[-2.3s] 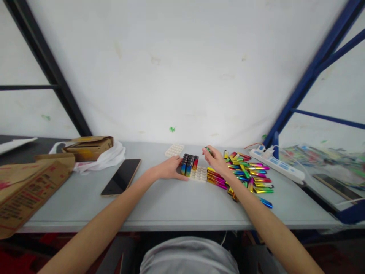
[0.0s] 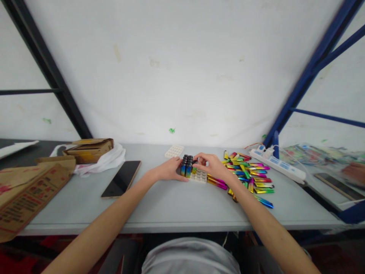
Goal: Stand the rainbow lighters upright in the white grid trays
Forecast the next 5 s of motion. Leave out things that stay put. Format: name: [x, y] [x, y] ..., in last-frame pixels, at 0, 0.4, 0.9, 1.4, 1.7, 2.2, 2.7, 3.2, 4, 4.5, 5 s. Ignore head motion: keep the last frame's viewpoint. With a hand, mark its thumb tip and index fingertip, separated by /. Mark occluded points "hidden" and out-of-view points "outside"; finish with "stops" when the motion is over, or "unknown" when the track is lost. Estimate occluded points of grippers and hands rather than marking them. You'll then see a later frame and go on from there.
red and gold lighter: [215, 173] [215, 173] [216, 173] [214, 156] [211, 153] [211, 152] [209, 156] [208, 158] [195, 169] stops
right hand: [193, 165]/[193, 162] [214, 161]/[216, 163] [218, 177]/[219, 175] [212, 156]/[212, 158] [208, 151]/[209, 153] [203, 149]/[204, 156] [204, 155]/[210, 162] [202, 156]/[207, 164] [192, 166]/[192, 165] [193, 166]/[195, 164] [214, 180]/[216, 178]

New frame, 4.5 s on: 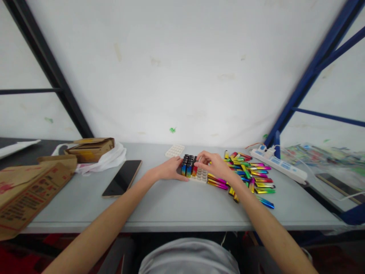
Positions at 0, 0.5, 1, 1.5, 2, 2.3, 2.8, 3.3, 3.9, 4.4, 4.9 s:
magenta and gold lighter: [217, 178] [216, 177] [213, 157] [208, 155] [211, 151] [213, 156] [210, 157] [210, 154] [197, 169] [195, 171] [194, 172]
right hand: [193, 166]/[195, 164] [215, 180]/[217, 178] [210, 158]/[211, 158] [206, 151]/[207, 155] [207, 148]/[206, 156] [205, 152]/[212, 162] [202, 154]/[210, 163] [203, 152]/[204, 159] [191, 169]/[194, 167] [190, 172]/[194, 169] [199, 158]/[199, 158]

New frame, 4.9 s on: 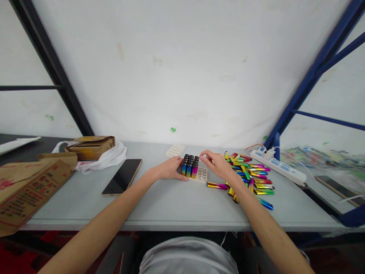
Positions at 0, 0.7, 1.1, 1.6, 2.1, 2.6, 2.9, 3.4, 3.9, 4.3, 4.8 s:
silver and gold lighter: hidden [207, 160] [203, 154] [207, 154] [207, 155] [206, 156] [207, 156] [204, 164] [201, 163] stops
right hand: [199, 158]/[199, 158] [208, 163]/[206, 159] [203, 154]/[204, 152] [206, 149]/[206, 154] [201, 153]/[209, 162] [201, 155]/[209, 162] [203, 157]/[209, 162] [199, 157]/[204, 164] [200, 160]/[202, 162] [199, 164]/[200, 165] [218, 190]/[215, 182]

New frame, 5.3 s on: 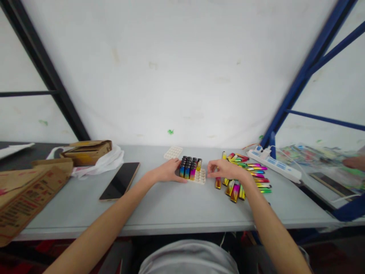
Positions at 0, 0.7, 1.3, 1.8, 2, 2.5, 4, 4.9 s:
magenta and gold lighter: [218, 181] [216, 177] [206, 156] [210, 158] [209, 159] [207, 159] [199, 167] [198, 166]
right hand: [207, 177]/[209, 175] [209, 174]/[210, 171] [203, 152]/[201, 158] [202, 156]/[209, 164] [202, 157]/[209, 165] [198, 156]/[208, 166] [197, 163]/[198, 161] [221, 155]/[220, 154]

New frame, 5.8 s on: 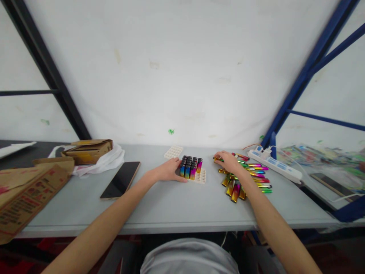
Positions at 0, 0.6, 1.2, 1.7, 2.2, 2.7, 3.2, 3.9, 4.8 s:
green and gold lighter: [219, 158] [211, 157] [210, 156] [209, 158] [207, 159] [208, 160] [208, 158] [202, 168] [199, 169]
right hand: [216, 160]/[214, 158] [206, 154]/[207, 155] [209, 147]/[207, 159] [205, 152]/[210, 162] [204, 152]/[207, 164] [204, 155]/[208, 165] [206, 151]/[202, 156] [199, 164]/[204, 164] [216, 152]/[215, 153]

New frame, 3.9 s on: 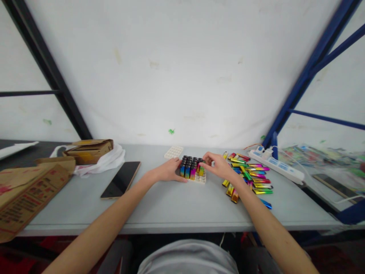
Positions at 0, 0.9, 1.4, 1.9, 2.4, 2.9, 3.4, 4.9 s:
silver and gold lighter: hidden [220, 164] [220, 164] [209, 156] [208, 156] [208, 157] [206, 159] [199, 172]
right hand: [200, 164]/[204, 164] [217, 152]/[216, 153] [217, 159]/[216, 160] [206, 156]/[203, 154] [202, 155]/[212, 163] [203, 158]/[212, 164] [202, 160]/[210, 166] [198, 169]/[199, 166]

